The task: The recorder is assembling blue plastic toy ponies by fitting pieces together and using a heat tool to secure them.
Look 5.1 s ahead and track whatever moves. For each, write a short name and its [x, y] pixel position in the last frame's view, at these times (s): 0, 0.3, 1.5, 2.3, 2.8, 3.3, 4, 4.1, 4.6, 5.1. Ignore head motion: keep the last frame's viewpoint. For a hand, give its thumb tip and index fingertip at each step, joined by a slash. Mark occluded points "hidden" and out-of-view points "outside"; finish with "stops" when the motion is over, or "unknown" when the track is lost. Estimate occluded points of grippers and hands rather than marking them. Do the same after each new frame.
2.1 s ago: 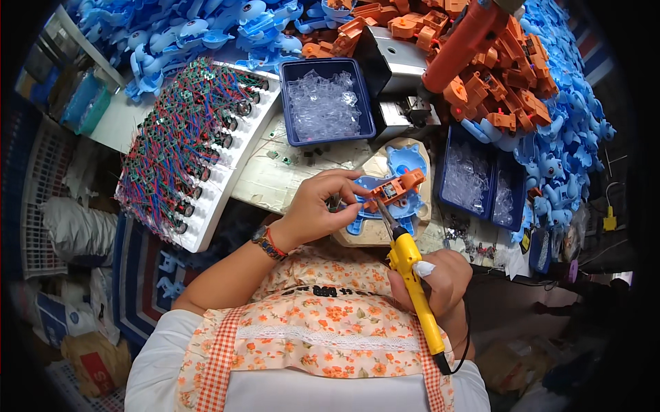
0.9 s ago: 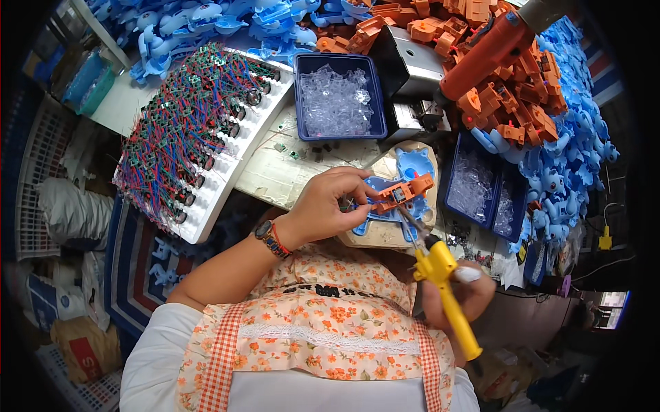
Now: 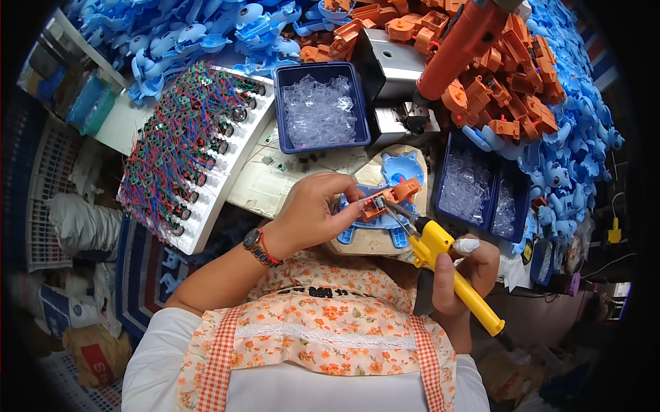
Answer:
yellow soldering gun: [441, 257] [440, 255] [436, 251] [464, 258] [465, 262] [464, 269] [459, 273] [458, 273] [452, 274] [438, 266]
small round speaker with wires and circuit board: [314, 215] [314, 215] [314, 215] [314, 215] [307, 208] [301, 204] [328, 212] [319, 211] [329, 207] hidden
left hand: [354, 206]/[348, 204] [355, 208]/[349, 206] [357, 209]/[354, 205] [313, 186]/[314, 175] [312, 207]/[313, 200] [328, 192]/[326, 183] [338, 214]/[347, 187] [341, 216]/[348, 201] [352, 197]/[357, 187] [355, 205]/[359, 200]
right hand: [437, 258]/[464, 246] [434, 253]/[459, 243] [433, 254]/[453, 240] [465, 262]/[486, 247] [472, 267]/[493, 253] [468, 274]/[489, 260] [459, 280]/[480, 264] [459, 280]/[480, 264] [450, 279]/[473, 266] [432, 268]/[456, 262]

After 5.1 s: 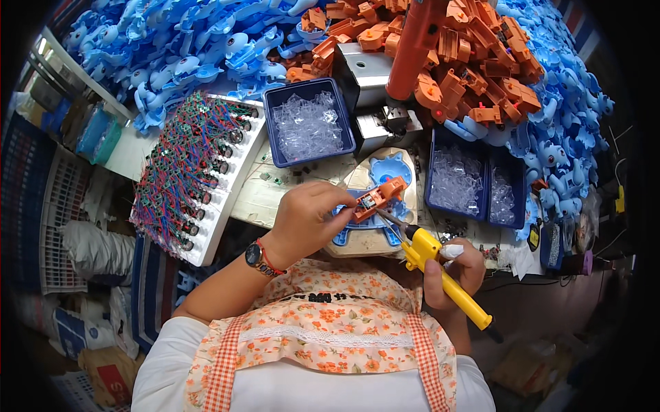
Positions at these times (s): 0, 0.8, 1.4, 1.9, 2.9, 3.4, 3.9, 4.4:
yellow soldering gun: [431, 257] [424, 256] [423, 259] [427, 258] [472, 253] [455, 254] [443, 257] [441, 257]
orange plastic gearbox: [377, 199] [378, 199] [378, 198] [378, 198] [389, 187] [378, 193] stops
left hand: [346, 209]/[350, 203] [346, 211]/[350, 206] [346, 211]/[350, 207] [347, 211]/[350, 207] [379, 205]/[380, 199] [354, 214]/[356, 209] [354, 223]/[358, 218] [352, 222]/[356, 218]
right hand: [426, 259]/[448, 251] [420, 260]/[442, 249] [419, 268]/[440, 254] [422, 267]/[444, 254] [471, 259]/[491, 250] [450, 258]/[472, 249] [439, 262]/[459, 253] unknown

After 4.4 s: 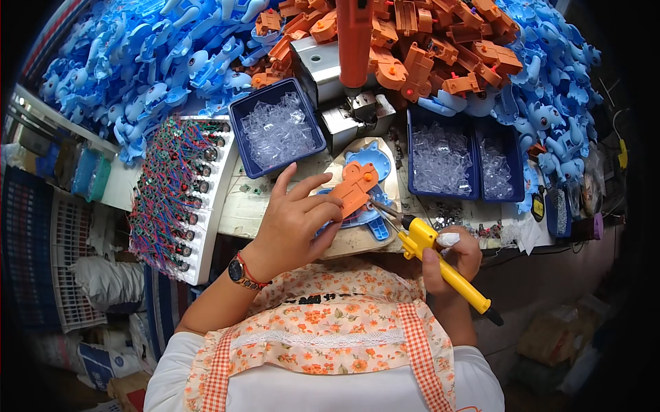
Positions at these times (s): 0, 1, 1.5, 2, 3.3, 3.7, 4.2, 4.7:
yellow soldering gun: [432, 247] [427, 247] [426, 248] [425, 248] [429, 248] [435, 247] [557, 258] [571, 238]

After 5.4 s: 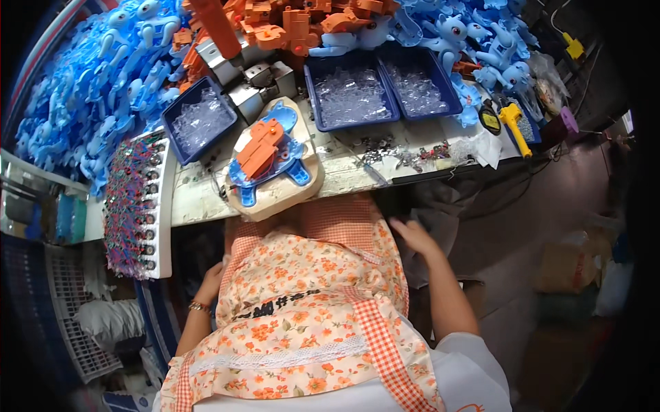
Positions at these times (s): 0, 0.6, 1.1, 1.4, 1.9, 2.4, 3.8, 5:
orange plastic gearbox: [260, 148] [260, 148] [260, 148] [260, 148] [260, 148] [276, 150] [253, 179] [256, 200]
small round speaker with wires and circuit board: [223, 192] [223, 192] [223, 192] [223, 192] [223, 192] [223, 192] hidden [206, 169]
left hand: [229, 263]/[229, 267] [228, 239]/[231, 243] [237, 270]/[236, 278] [231, 296]/[229, 299] [225, 196]/[220, 172] [246, 226]/[260, 219] [255, 162]/[259, 149] [247, 156]/[255, 144]
right hand: [395, 225]/[395, 234] [403, 235]/[403, 237] [451, 260]/[450, 267] [461, 260]/[461, 261] [368, 174]/[346, 147] [315, 150]/[291, 139] [230, 138]/[222, 127] [198, 140]/[177, 120]

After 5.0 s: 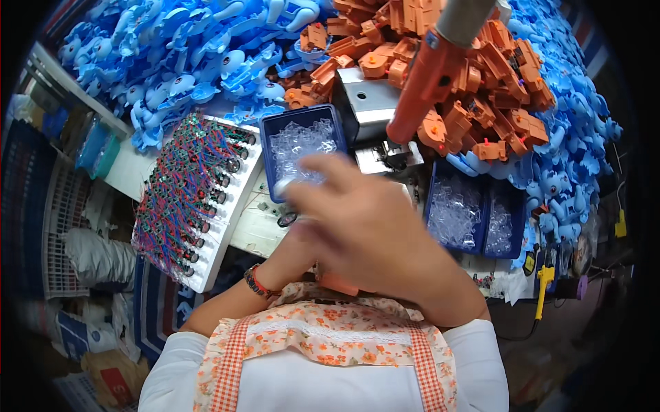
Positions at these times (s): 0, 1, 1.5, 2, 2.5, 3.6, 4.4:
orange plastic gearbox: [340, 282] [354, 280] stops
small round speaker with wires and circuit board: [288, 218] [293, 222] [308, 224] [311, 227] [289, 215] [301, 216] [295, 219]
left hand: [341, 231]/[350, 218] [349, 235]/[359, 230] [343, 231]/[350, 226] [340, 238]/[350, 233] [338, 230]/[336, 227] [347, 234]/[345, 230] [340, 228]/[341, 224]
right hand: [318, 222]/[302, 189] [385, 194]/[386, 184] [372, 233]/[372, 223] [374, 249]/[368, 241] [370, 238]/[372, 232] [374, 242]/[371, 236] [376, 245]/[368, 240]

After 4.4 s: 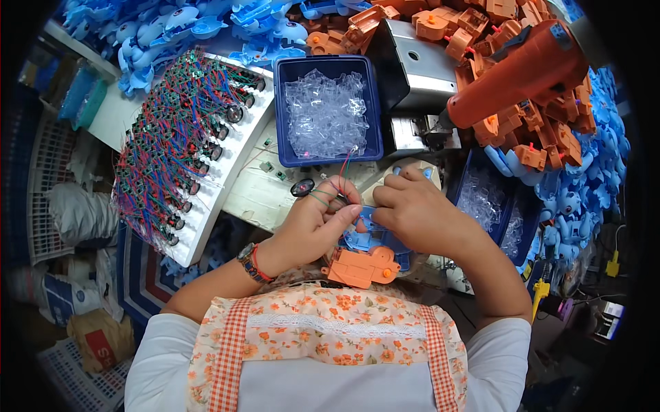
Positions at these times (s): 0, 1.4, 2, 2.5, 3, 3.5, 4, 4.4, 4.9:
orange plastic gearbox: [363, 267] [387, 229] [380, 234] [380, 235] [381, 229] [388, 224] [385, 228] stops
small round speaker with wires and circuit board: [302, 187] [358, 173] [322, 170] [333, 189] [338, 185] [352, 181] [396, 190] [407, 200] [436, 207]
left hand: [357, 207]/[357, 201] [377, 184]/[374, 181] [374, 218]/[376, 184] [368, 252]/[388, 193] [368, 249]/[397, 181] [370, 246]/[389, 207] [368, 226]/[383, 191] [389, 205]/[404, 172] [375, 205]/[382, 167]
right hand: [390, 227]/[383, 221] [395, 255]/[384, 239] [392, 261]/[382, 235] [404, 258]/[424, 240] [404, 250]/[421, 235] [350, 204]/[347, 188] [405, 190]/[394, 175] [412, 251]/[417, 225] [429, 220]/[430, 190]

